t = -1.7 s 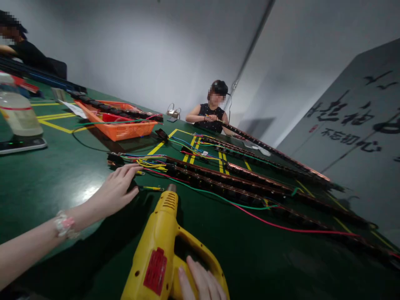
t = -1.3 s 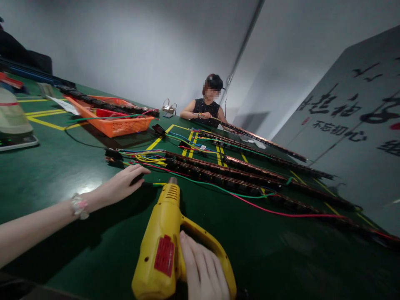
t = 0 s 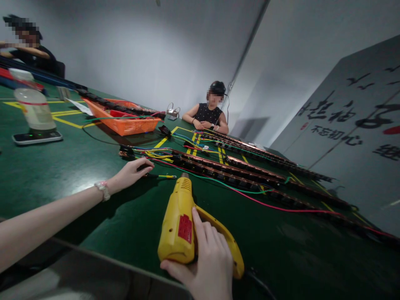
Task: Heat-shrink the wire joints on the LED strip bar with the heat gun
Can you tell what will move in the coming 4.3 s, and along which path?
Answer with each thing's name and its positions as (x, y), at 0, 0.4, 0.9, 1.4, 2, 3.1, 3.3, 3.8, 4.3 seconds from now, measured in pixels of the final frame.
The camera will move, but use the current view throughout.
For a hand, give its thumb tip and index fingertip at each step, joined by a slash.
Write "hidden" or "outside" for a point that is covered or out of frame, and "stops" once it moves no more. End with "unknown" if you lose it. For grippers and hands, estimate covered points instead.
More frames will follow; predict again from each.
yellow heat gun: (181, 222) (156, 226) (140, 233) (178, 220) (139, 227) (170, 220) (165, 222) (123, 237) (148, 228)
right hand: (162, 260)/(195, 208) (114, 283)/(174, 211) outside/(158, 213) (159, 257)/(194, 209) (89, 283)/(161, 213) (141, 270)/(185, 210) (129, 269)/(183, 212) (138, 251)/(142, 222) (115, 292)/(166, 214)

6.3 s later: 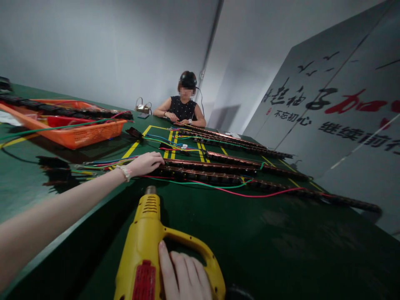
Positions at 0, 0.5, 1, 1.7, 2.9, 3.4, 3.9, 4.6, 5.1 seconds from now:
yellow heat gun: (144, 253) (142, 262) (140, 264) (141, 263) outside outside (104, 286) (140, 276) outside
black connector with yellow-green leads: (57, 172) (57, 172) (9, 168) (15, 165) stops
left hand: (161, 163)/(164, 164) (141, 184)/(150, 173) (67, 173)/(79, 164) (119, 191)/(127, 182) (97, 197)/(100, 200) (92, 189)/(91, 200) (93, 191)/(82, 203) (92, 189)/(80, 202) (93, 191)/(93, 198)
right hand: (166, 269)/(161, 241) outside/(162, 243) outside/(163, 246) outside/(161, 248) outside/(138, 288) outside/(74, 287) outside/(150, 278) outside/(180, 286) outside

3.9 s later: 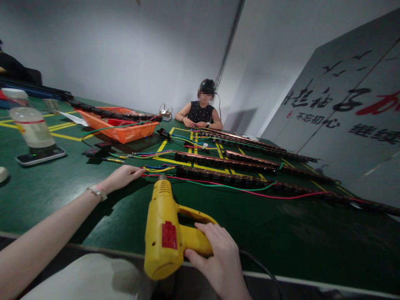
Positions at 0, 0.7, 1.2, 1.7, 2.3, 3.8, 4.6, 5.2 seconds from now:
yellow heat gun: (164, 227) (187, 225) (138, 230) (148, 230) (197, 228) (146, 227) (201, 221) (180, 222)
right hand: (189, 249)/(194, 228) (209, 243)/(215, 236) (162, 253)/(172, 238) (170, 256)/(179, 233) (218, 255)/(227, 237) (165, 253)/(178, 230) (225, 250)/(231, 237) (204, 253)/(208, 236)

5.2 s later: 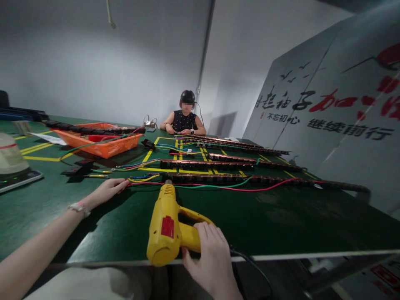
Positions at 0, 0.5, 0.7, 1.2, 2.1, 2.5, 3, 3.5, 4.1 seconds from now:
yellow heat gun: (166, 223) (124, 230) (123, 231) (162, 227) (157, 227) (122, 230) (142, 232) (186, 225) (154, 234)
right hand: (189, 247)/(192, 232) (145, 254)/(155, 235) (142, 255)/(155, 235) (186, 249)/(189, 229) (176, 251)/(183, 231) (144, 250)/(155, 229) (160, 251)/(173, 230) (202, 249)/(213, 230) (170, 256)/(184, 234)

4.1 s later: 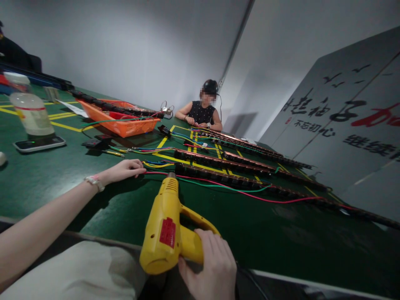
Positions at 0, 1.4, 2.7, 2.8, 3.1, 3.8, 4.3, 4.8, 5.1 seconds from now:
yellow heat gun: (166, 225) (153, 222) (169, 224) (186, 223) (192, 223) (133, 220) (142, 218) (181, 221) (182, 220)
right hand: (180, 252)/(195, 232) (163, 269)/(169, 218) (157, 275)/(183, 230) (177, 270)/(200, 230) (181, 261)/(206, 228) (108, 273)/(151, 226) (120, 271)/(158, 226) (170, 262)/(195, 226) (170, 259)/(197, 227)

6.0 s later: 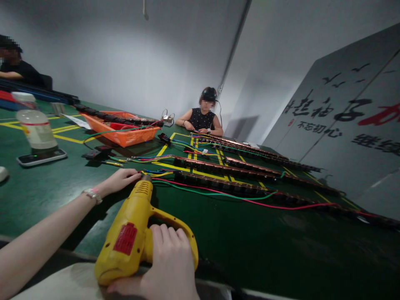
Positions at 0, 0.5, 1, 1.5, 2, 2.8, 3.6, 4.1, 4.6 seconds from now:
yellow heat gun: (129, 232) (160, 233) (182, 233) (168, 233) (126, 235) (143, 233) (174, 234) (132, 237) (123, 235)
right hand: (103, 296)/(148, 240) (145, 292)/(176, 238) (171, 282)/(198, 239) (151, 291)/(184, 237) outside/(145, 243) (126, 294)/(161, 237) (159, 286)/(191, 238) outside/(152, 244) outside/(144, 242)

